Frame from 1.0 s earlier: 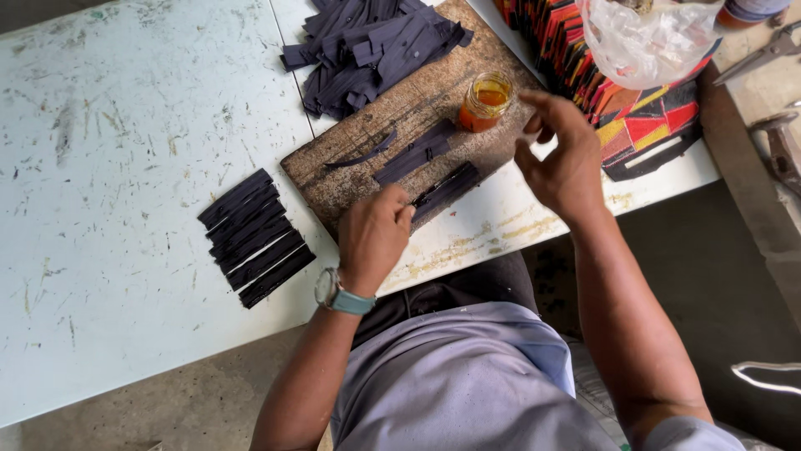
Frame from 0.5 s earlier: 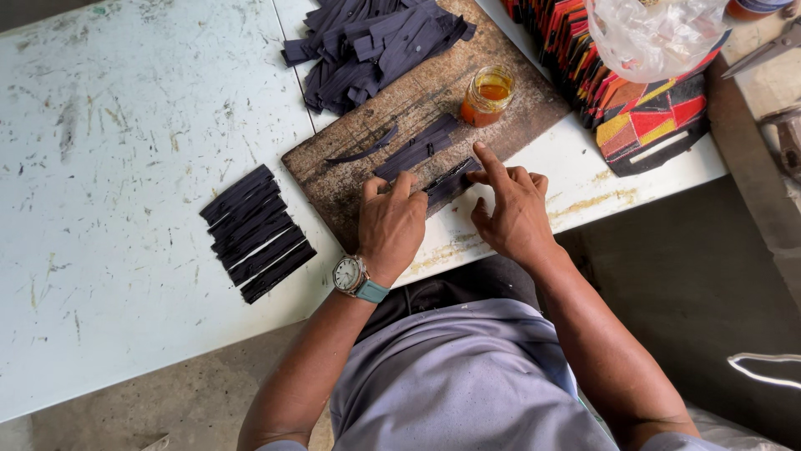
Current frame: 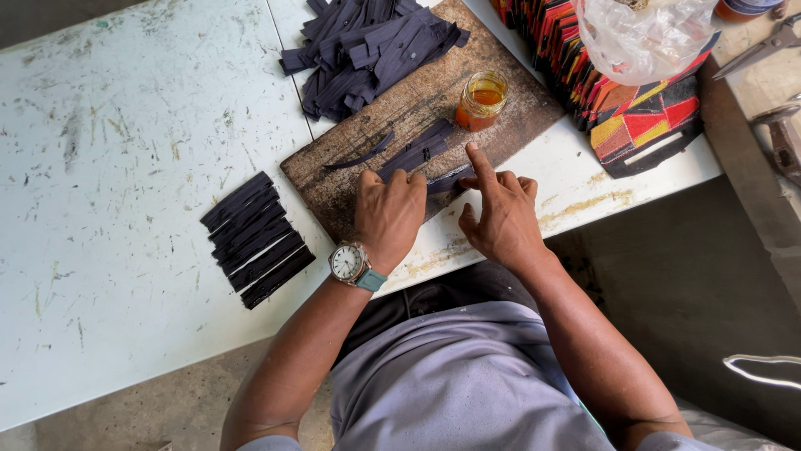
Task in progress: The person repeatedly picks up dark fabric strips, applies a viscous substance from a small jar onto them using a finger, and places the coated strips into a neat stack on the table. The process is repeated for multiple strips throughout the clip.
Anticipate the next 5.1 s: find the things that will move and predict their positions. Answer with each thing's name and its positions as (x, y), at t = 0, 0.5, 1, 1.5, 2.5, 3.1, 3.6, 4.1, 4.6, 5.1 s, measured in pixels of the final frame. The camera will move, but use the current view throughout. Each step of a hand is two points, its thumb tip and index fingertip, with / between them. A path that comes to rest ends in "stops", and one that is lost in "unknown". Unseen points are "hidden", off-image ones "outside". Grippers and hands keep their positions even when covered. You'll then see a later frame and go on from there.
dark fabric zipper strip: (441, 184) (434, 175) (425, 210) (437, 201) (436, 200) (432, 203) stops
left hand: (413, 190)/(412, 190) (412, 172)/(406, 171) (401, 210)/(396, 222) (409, 206)/(406, 219) (413, 211)/(410, 224) (409, 212)/(405, 224) stops
right hand: (471, 214)/(476, 143) (462, 214)/(469, 139) (543, 120)/(509, 87) (534, 98)/(487, 91) (466, 184)/(486, 133) (467, 258)/(464, 180) (466, 236)/(465, 181) (434, 263)/(438, 212) (498, 160)/(499, 133) (501, 135)/(495, 105)

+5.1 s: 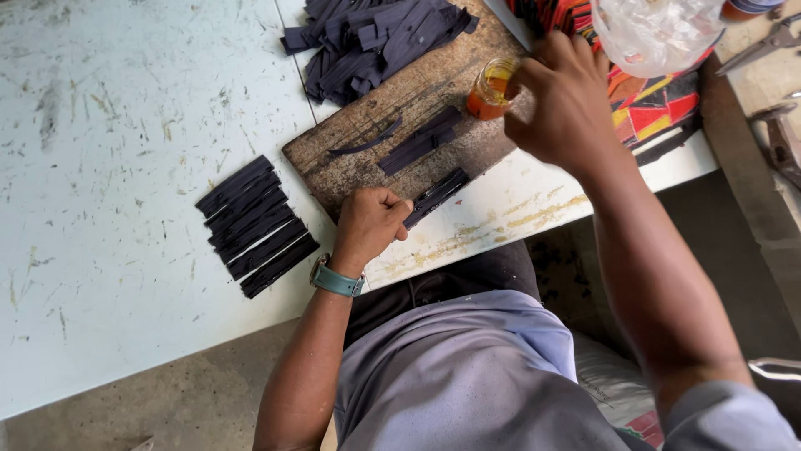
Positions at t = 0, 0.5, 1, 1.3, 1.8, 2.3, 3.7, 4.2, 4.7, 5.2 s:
dark fabric zipper strip: (436, 195) (434, 196) (434, 198) (434, 197) (435, 195) (432, 197) (232, 141) (213, 167) stops
left hand: (411, 203)/(406, 216) (409, 201)/(403, 215) (409, 201)/(402, 214) (407, 202)/(402, 214) (409, 202)/(403, 214) (409, 202)/(403, 212) (190, 137)/(190, 148) (181, 171)/(172, 186) (433, 234)/(441, 240) (555, 207)/(560, 165)
right hand: (508, 122)/(504, 91) (447, 282)/(439, 199) (431, 267)/(432, 208) (421, 270)/(420, 218) (420, 267)/(410, 226) (437, 252)/(432, 213) (478, 215)/(488, 179) (471, 219)/(479, 184) (550, 168)/(510, 114) (658, 137)/(643, 65)

